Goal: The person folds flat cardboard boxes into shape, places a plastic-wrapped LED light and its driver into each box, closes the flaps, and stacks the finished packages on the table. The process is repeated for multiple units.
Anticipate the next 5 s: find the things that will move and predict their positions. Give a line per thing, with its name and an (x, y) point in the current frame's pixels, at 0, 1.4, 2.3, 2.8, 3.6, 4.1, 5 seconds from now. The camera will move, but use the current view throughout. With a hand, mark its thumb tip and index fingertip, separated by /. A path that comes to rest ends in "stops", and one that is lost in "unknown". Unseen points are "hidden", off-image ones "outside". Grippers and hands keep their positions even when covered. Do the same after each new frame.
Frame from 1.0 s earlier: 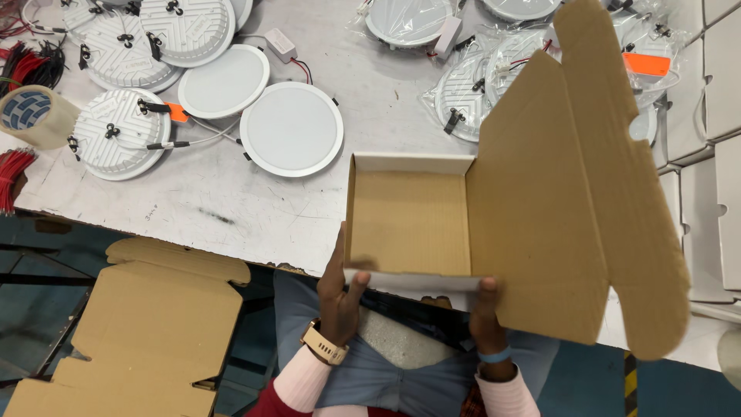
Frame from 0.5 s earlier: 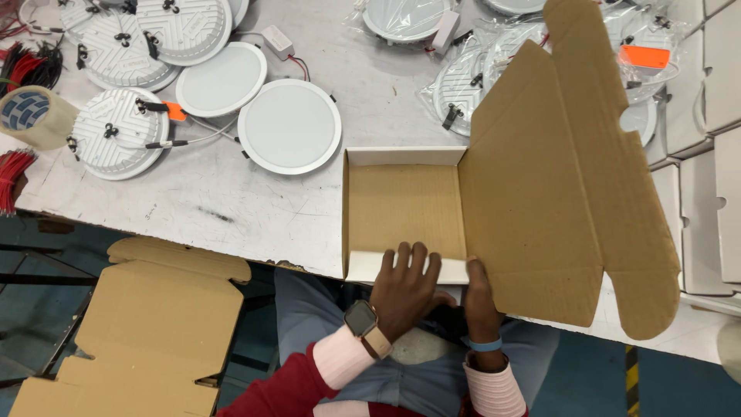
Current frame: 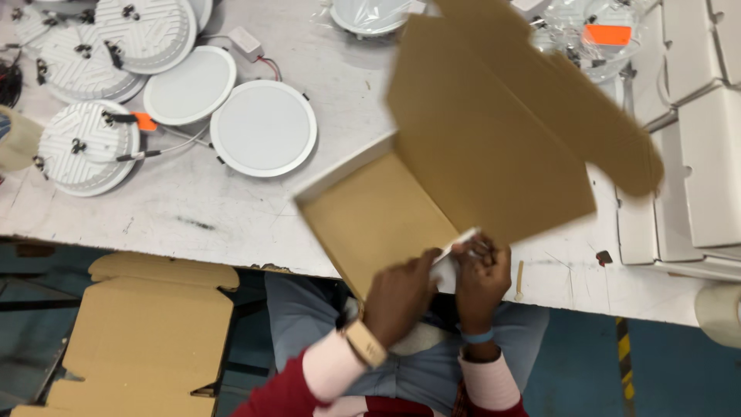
white and brown cardboard box with hinged lid: (423, 185) (341, 196) (365, 179) (364, 170) stops
plastic-wrapped round LED light: (593, 29) (544, 95) (382, 225) (384, 225) (380, 224) stops
orange and white LED driver: (607, 35) (607, 35) (607, 35) (497, 253) (396, 169) (395, 164) (404, 174)
left hand: (441, 285)/(433, 262) (358, 300)/(357, 288) (388, 298)/(372, 282) (396, 223)/(370, 174) (387, 203)/(356, 173) (372, 203)/(353, 171) (372, 200)/(355, 172)
right hand: (457, 248)/(473, 238) (630, 41)/(618, 45) (433, 215)/(438, 186) (481, 259)/(506, 235) (407, 178)/(408, 173) (447, 206)/(451, 184) (440, 236)/(443, 227)

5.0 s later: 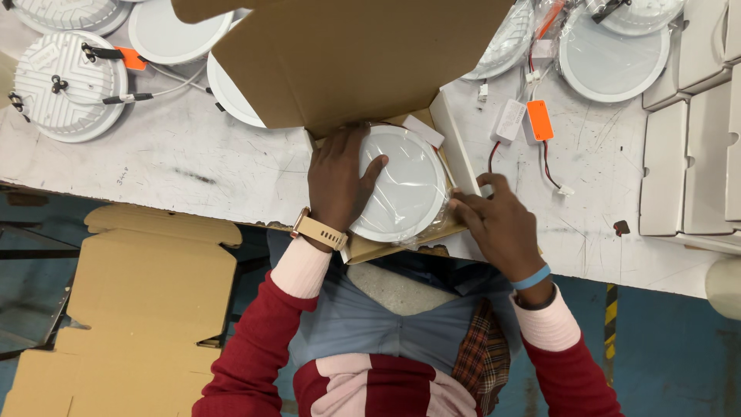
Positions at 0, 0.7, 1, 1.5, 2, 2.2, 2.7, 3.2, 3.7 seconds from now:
white and brown cardboard box with hinged lid: (376, 122) (386, 115) (393, 126) (396, 212) (424, 214) (438, 181) (442, 152) (446, 158) (445, 148)
left hand: (383, 159)/(365, 126) (314, 19)/(302, 17) (389, 149)/(315, 73) (344, 285)/(351, 210) (305, 239)/(339, 175) (322, 196)/(343, 145) (332, 133)/(321, 86) (329, 138)/(293, 83) (333, 113)/(334, 53)
right hand: (454, 202)/(458, 193) outside (460, 135)/(506, 88) (465, 245)/(457, 190) (508, 264)/(524, 198) (506, 198)/(533, 185) (556, 166)/(524, 127) (573, 169)/(578, 133) (600, 107)/(605, 74)

